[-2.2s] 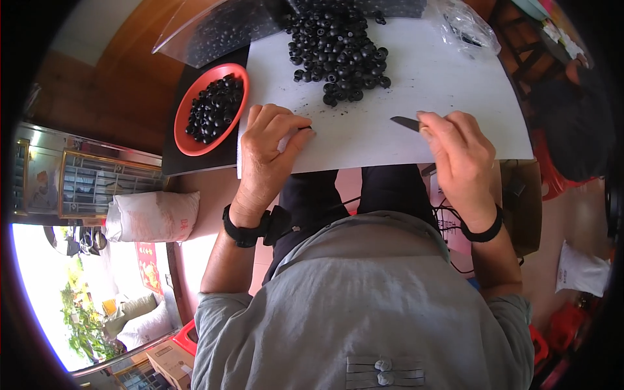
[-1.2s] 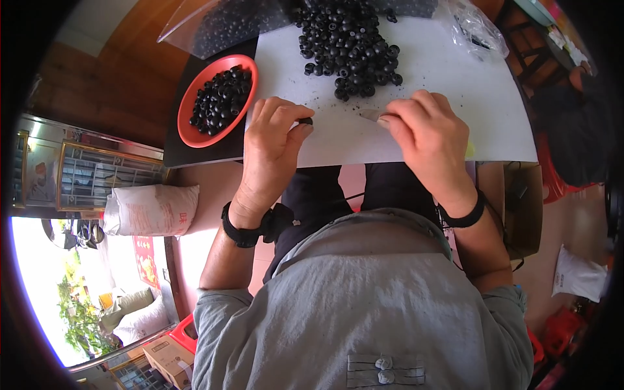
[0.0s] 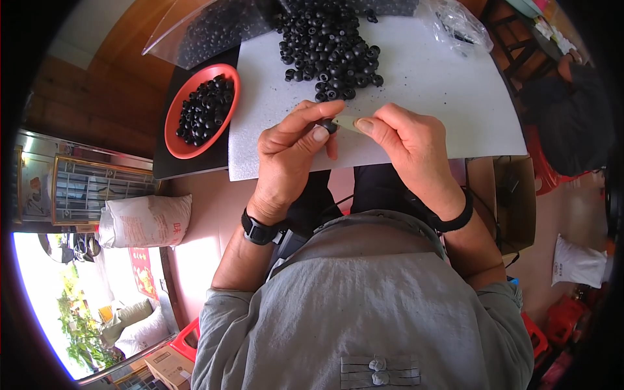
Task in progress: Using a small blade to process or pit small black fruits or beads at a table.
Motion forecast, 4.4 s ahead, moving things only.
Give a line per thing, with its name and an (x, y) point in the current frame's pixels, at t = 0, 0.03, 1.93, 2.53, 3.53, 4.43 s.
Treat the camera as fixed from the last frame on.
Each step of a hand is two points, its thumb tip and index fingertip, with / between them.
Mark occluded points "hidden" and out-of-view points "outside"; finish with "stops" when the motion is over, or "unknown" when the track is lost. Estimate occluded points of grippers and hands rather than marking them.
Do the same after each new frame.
small knife with green handle: (351, 124) (351, 124) (354, 129) (359, 131) (372, 117) (363, 120)
small black bead: hidden hidden hidden hidden (310, 103) (333, 123)
left hand: (328, 133)/(341, 110) (328, 133)/(340, 110) (333, 135)/(348, 116) (213, 109)/(216, 90) (310, 108)/(310, 100) (329, 124)/(344, 108)
right hand: (361, 121)/(382, 133) (361, 121)/(382, 134) (364, 126)/(383, 135) (370, 129)/(381, 135) (381, 118)/(391, 130) (369, 126)/(385, 132)

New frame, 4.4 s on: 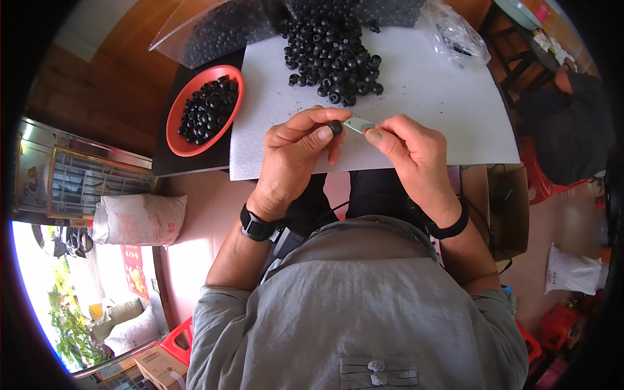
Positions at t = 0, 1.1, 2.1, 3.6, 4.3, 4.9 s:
small knife with green handle: (363, 126) (357, 128) (353, 133) (388, 119) (384, 120) (360, 125)
small black bead: hidden hidden hidden (349, 100) (329, 121) (339, 127)
left hand: (330, 129)/(345, 114) (332, 132)/(350, 117) (335, 129)/(350, 117) (340, 104)/(346, 95) (329, 129)/(331, 117) (333, 129)/(346, 113)
right hand: (369, 132)/(384, 138) (362, 133)/(384, 141) (361, 135)/(381, 142) (394, 128)/(396, 131) (390, 128)/(392, 130) (368, 131)/(384, 137)

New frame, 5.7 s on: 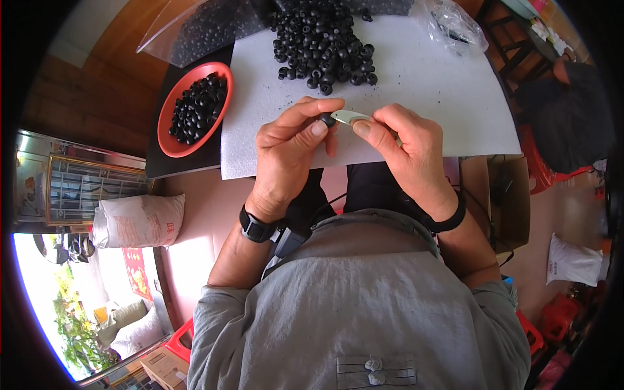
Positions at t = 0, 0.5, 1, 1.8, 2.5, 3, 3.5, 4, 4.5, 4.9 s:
small knife with green handle: (351, 118) (350, 118) (350, 120) (354, 123) (355, 123) (359, 114) (339, 123) (332, 115) (361, 119) (359, 122)
small black bead: (327, 119) (325, 119) (325, 122) (330, 126) (331, 125) (331, 119) (311, 126) (286, 121) hidden hidden
left hand: (323, 126)/(335, 103) (322, 124)/(335, 103) (322, 124)/(337, 107) (323, 124)/(341, 111) (324, 123)/(344, 111) (325, 120)/(342, 105) (302, 129)/(317, 109) (272, 122)/(284, 102) (258, 107)/(253, 75) (327, 105)/(332, 64)
right hand: (357, 125)/(378, 131) (355, 125)/(376, 131) (353, 127)/(376, 134) (356, 132)/(378, 132) (356, 133)/(382, 133) (365, 126)/(381, 128) (343, 130)/(359, 129) (338, 121)/(360, 127) (370, 126)/(383, 127) (369, 127)/(381, 125)

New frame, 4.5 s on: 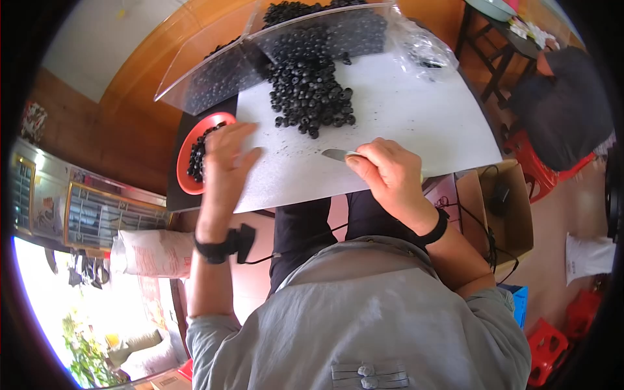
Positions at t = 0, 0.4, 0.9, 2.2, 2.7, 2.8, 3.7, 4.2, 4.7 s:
small knife with green handle: (341, 155) (339, 158) (340, 158) (346, 149) (354, 150) (343, 151) (336, 154) stops
small black bead: hidden hidden (298, 156) (304, 161) (307, 156) (310, 156) (318, 160) stops
left hand: (258, 151)/(253, 124) (317, 146)/(317, 109) (292, 172)/(298, 151) (301, 170)/(304, 154) (307, 162)/(312, 151) (309, 159)/(317, 147) (316, 165)/(326, 145) stops
right hand: (349, 160)/(361, 160) (348, 162)/(359, 159) (350, 163)/(360, 159) (364, 160)/(348, 145) (367, 157)/(360, 147) (354, 157)/(358, 150) (344, 155)/(356, 155) (339, 159)/(356, 159) (339, 161)/(354, 161)

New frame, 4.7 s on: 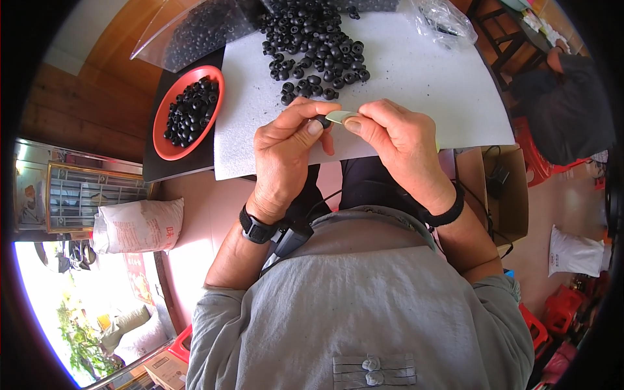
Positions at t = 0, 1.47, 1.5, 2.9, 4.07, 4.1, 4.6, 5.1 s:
small knife with green handle: (343, 117) (342, 117) (343, 116) (369, 109) (354, 124) (356, 118) (343, 127) (342, 118)
small black bead: hidden hidden hidden (284, 96) (261, 108) (261, 108) (258, 104) (303, 116)
left hand: (320, 123)/(334, 107) (333, 124)/(343, 105) (331, 122)/(341, 101) (287, 106)/(283, 96) (256, 115)/(260, 103) (255, 115)/(258, 105) (257, 112)/(253, 105) (298, 120)/(304, 103)
right hand: (348, 122)/(365, 123) (347, 122)/(366, 123) (349, 121)/(367, 122) (388, 112)/(388, 104) (371, 132)/(360, 123) (375, 125)/(365, 116) (354, 129)/(349, 120) (355, 120)/(361, 116)

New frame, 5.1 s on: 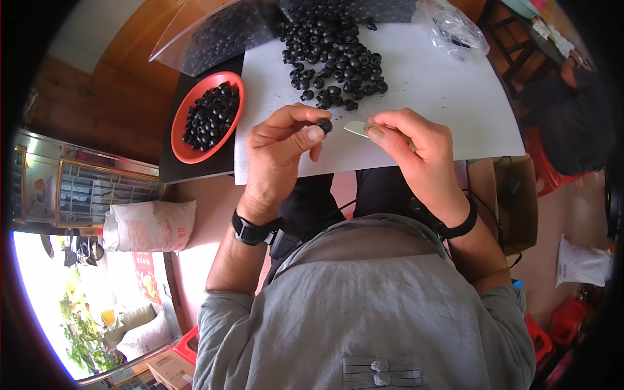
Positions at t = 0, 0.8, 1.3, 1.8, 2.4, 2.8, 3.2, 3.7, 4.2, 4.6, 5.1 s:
small knife with green handle: (362, 129) (360, 127) (360, 128) (362, 130) (361, 131) (361, 131) (361, 132) (361, 142) stops
small black bead: (324, 125) (341, 131) (342, 132) (343, 130) (343, 134) (343, 135) (343, 137) (336, 119) hidden hidden hidden
small black bead: (307, 96) (307, 96) (307, 96) (307, 96) (307, 96) (307, 96) (307, 96) (307, 96) (307, 96) (323, 101) (322, 112)
left hand: (319, 129)/(325, 113) (338, 136)/(349, 114) (341, 136)/(354, 117) (341, 135)/(355, 116) (340, 137)/(355, 118) (340, 137)/(356, 120) (339, 139)/(354, 121) (334, 125)/(349, 107) (227, 118)/(227, 100) (321, 110)/(321, 96) (321, 119)/(320, 109)
right hand: (374, 131)/(380, 126) (371, 127)/(383, 132) (368, 128)/(384, 133) (371, 130)/(386, 137) (369, 130)/(387, 137) (369, 130)/(386, 138) (368, 134)/(385, 137) (369, 141)/(384, 143) (371, 137)/(383, 138) (367, 145)/(383, 143) (367, 146)/(384, 143)

